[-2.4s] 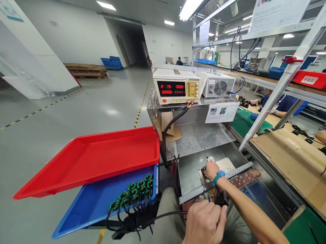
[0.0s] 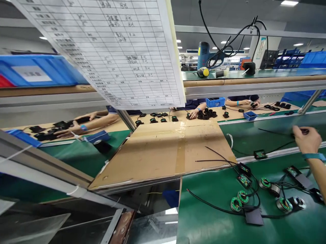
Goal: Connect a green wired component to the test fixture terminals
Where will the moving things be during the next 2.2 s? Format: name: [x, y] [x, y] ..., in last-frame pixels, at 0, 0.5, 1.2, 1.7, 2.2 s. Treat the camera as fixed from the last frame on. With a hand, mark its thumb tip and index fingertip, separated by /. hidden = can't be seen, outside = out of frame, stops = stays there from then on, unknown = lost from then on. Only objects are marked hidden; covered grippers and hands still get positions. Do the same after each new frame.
right hand: [292, 128]/[296, 130] [220, 184]/[226, 178] unknown

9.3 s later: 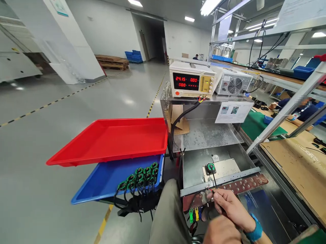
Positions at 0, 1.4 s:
right hand: [212, 193]/[207, 202] [196, 218]/[194, 224]

